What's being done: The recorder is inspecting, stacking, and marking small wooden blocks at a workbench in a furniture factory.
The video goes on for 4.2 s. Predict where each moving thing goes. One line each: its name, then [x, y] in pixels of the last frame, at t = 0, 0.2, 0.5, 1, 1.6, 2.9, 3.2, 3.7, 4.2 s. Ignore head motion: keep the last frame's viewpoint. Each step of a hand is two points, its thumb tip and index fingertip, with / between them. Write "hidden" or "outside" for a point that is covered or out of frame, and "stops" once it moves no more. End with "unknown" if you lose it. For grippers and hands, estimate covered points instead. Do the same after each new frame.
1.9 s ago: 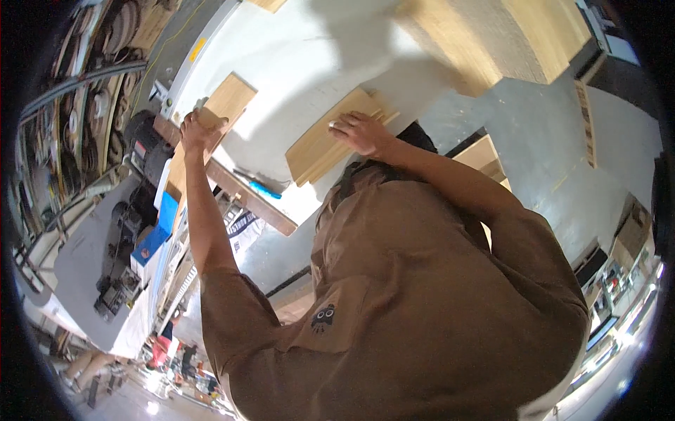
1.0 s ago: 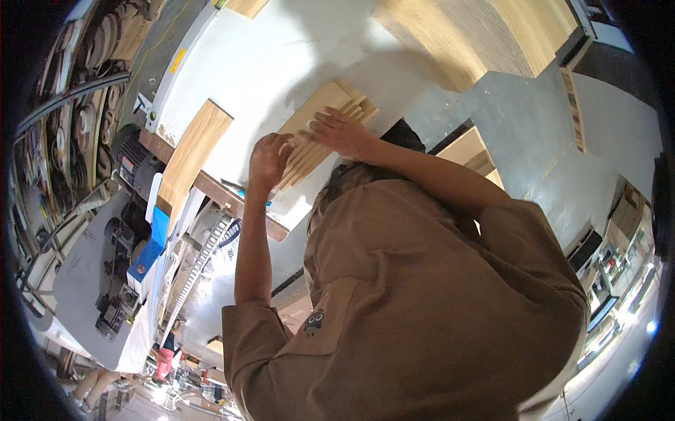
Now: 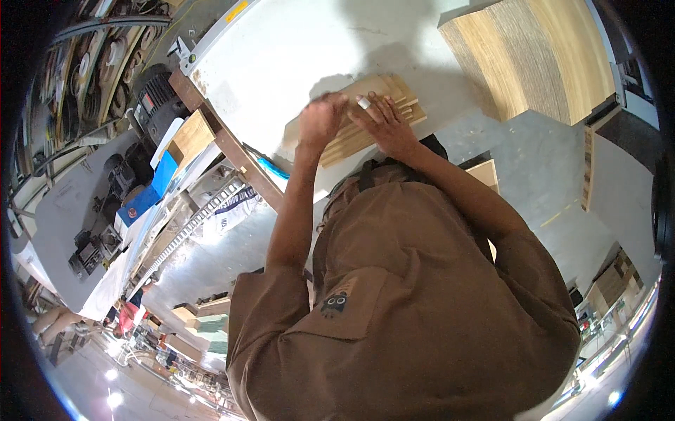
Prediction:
stack of light wooden boards: [356, 124] [354, 121] [352, 119] [349, 118] [351, 123] [350, 117] [344, 114] [339, 108] [342, 101]
light wooden board: [190, 139] [190, 139] [194, 133] [240, 96] [302, 97] [318, 108] hidden hidden hidden
left hand: [345, 99]/[338, 96] [307, 111]/[299, 102] [216, 147]/[182, 115] [267, 101]/[239, 72] [358, 91]/[323, 48] [356, 126]/[336, 108] [282, 139]/[281, 144] [271, 140]/[272, 121] [280, 137]/[280, 115]
right hand: [370, 125]/[354, 109] [371, 129]/[350, 111] [366, 127]/[350, 111] [367, 121]/[346, 107] [374, 121]/[351, 107] [379, 124]/[352, 99] [378, 114]/[350, 93] [369, 109]/[349, 75] [382, 101]/[379, 49]

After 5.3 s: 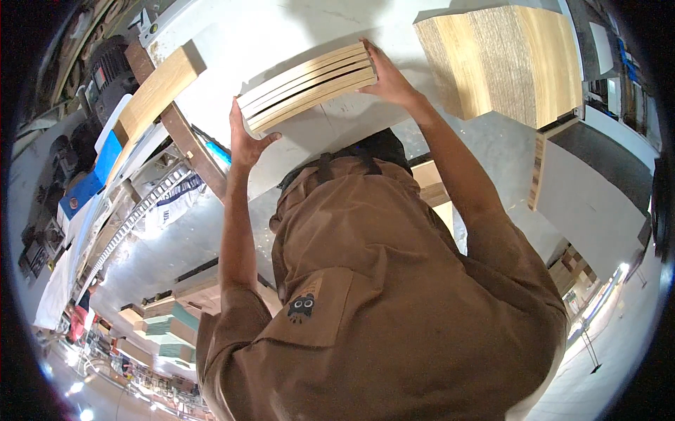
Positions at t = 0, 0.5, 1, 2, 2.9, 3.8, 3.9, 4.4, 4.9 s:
stack of light wooden boards: [308, 86] [309, 84] [308, 84] [441, 98] [464, 65] [431, 49] [430, 50] [429, 52] [476, 67]
left hand: [282, 134]/[238, 95] [268, 121]/[249, 98] [270, 118]/[247, 93] [387, 44]/[380, 25] [439, 29]/[429, 34] outside outside [398, 33]/[410, 51] [454, 57]/[438, 53]
right hand: [356, 85]/[364, 36] [352, 86]/[359, 45] [358, 82]/[363, 42] [436, 136]/[435, 124] [460, 104]/[448, 97] [461, 94]/[439, 97] [461, 95]/[438, 97] [452, 93]/[435, 96] [464, 103]/[449, 95]

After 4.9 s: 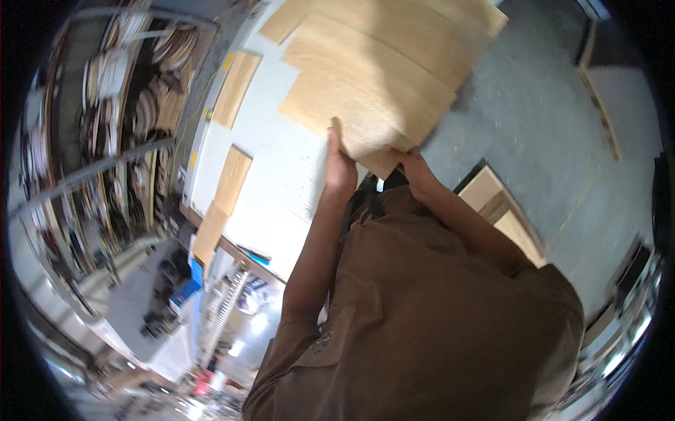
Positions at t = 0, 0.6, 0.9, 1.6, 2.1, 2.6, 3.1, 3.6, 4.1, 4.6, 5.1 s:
stack of light wooden boards: hidden hidden hidden [230, 199] [250, 187] [303, 191] [291, 192] [295, 192] [294, 193] [291, 200] [296, 210]
light wooden board: [232, 179] [232, 179] [240, 165] [225, 201] hidden hidden hidden hidden hidden hidden hidden
light wooden board: [209, 234] [209, 234] [209, 234] [219, 214] hidden hidden hidden hidden hidden hidden hidden
left hand: [329, 128]/[340, 118] [315, 159]/[285, 150] [259, 175]/[231, 155] [229, 213]/[214, 204] [263, 183]/[250, 176] [302, 203]/[288, 192] [281, 213]/[250, 208] [281, 212]/[256, 206] [281, 214]/[257, 210] [285, 215]/[268, 211] [242, 231]/[218, 225]
right hand: [384, 149]/[382, 142] [421, 126]/[415, 122] [463, 146]/[461, 144] [432, 201]/[434, 193] [390, 187]/[390, 175] [340, 169]/[352, 140] [317, 183]/[328, 149] [322, 181]/[332, 148] [319, 183]/[328, 156] [302, 204]/[284, 178] [305, 210]/[291, 200]

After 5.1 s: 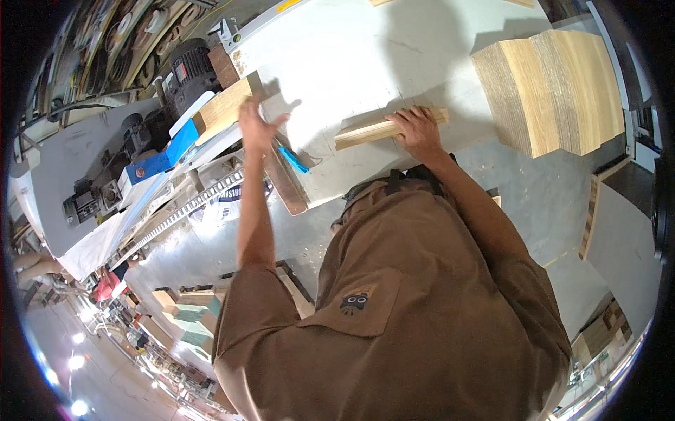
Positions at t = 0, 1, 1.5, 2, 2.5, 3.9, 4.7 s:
light wooden board: [226, 107] [359, 103] hidden hidden hidden hidden hidden
light wooden board: hidden [219, 126] [219, 126] [219, 126] [219, 126] [370, 79] hidden
left hand: [286, 116]/[258, 93] [386, 89]/[380, 71] [372, 143]/[353, 111] [353, 148]/[320, 129] [355, 147]/[331, 126] [350, 86]/[337, 43] [346, 149]/[329, 122]
right hand: [392, 134]/[389, 115] [389, 135]/[386, 97] [399, 130]/[394, 101] [425, 126]/[436, 93] [430, 126]/[445, 93] [389, 117]/[385, 98] [410, 130]/[415, 92]

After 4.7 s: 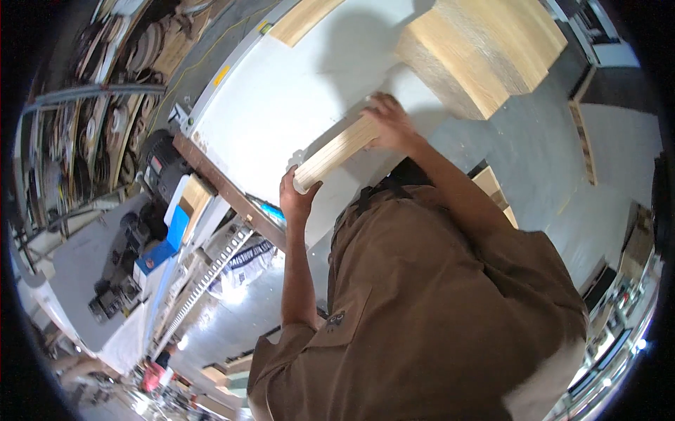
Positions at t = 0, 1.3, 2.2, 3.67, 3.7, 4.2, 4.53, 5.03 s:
stack of light wooden boards: [337, 151] [338, 151] [336, 153] [408, 108] [414, 102] [460, 62] [425, 73] [422, 65]
light wooden board: [194, 200] [194, 200] [292, 138] stops
left hand: [319, 185]/[295, 167] [254, 174]/[214, 161] [325, 137]/[294, 105] [381, 130]/[368, 118] [389, 123]/[376, 111] [444, 65]/[434, 72] [418, 53]/[397, 61] [388, 19]/[355, 30]
right hand: [370, 145]/[360, 109] [363, 146]/[346, 111] [362, 148]/[349, 123] [407, 130]/[406, 96] [416, 122]/[415, 89] [506, 133]/[499, 110] [498, 153]/[479, 137] [471, 102]/[448, 104]

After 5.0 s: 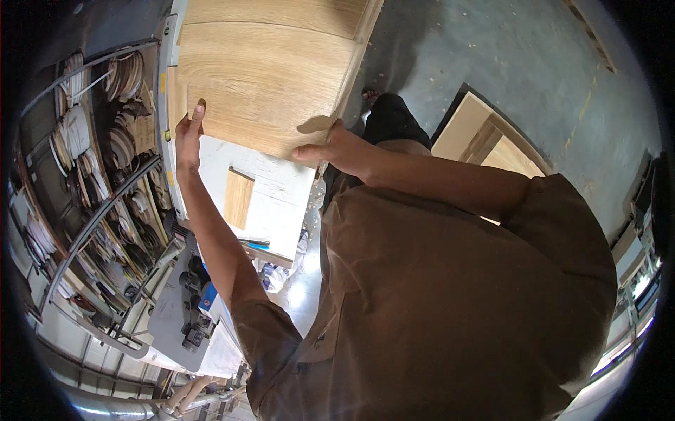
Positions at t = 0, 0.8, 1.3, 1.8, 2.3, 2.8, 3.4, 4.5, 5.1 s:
stack of light wooden boards: [262, 111] [255, 113] [248, 121] stops
light wooden board: [204, 256] [204, 256] [204, 256] [204, 256] [197, 231] [237, 210] [249, 208] [259, 193] [259, 193]
left hand: [203, 104]/[205, 113] [246, 133]/[237, 136] [274, 204]/[256, 210] [237, 220]/[209, 217] [229, 201]/[198, 190] [279, 184]/[246, 172] [277, 182]/[247, 178] [275, 256]/[288, 253] [273, 254]/[287, 249]
right hand: [292, 154]/[311, 127] [357, 111]/[364, 105] [423, 86]/[424, 75] [451, 163]/[446, 152] [425, 160]/[425, 153] [434, 165]/[431, 153] [354, 143]/[351, 128] [303, 124]/[296, 100] [304, 115]/[295, 93]

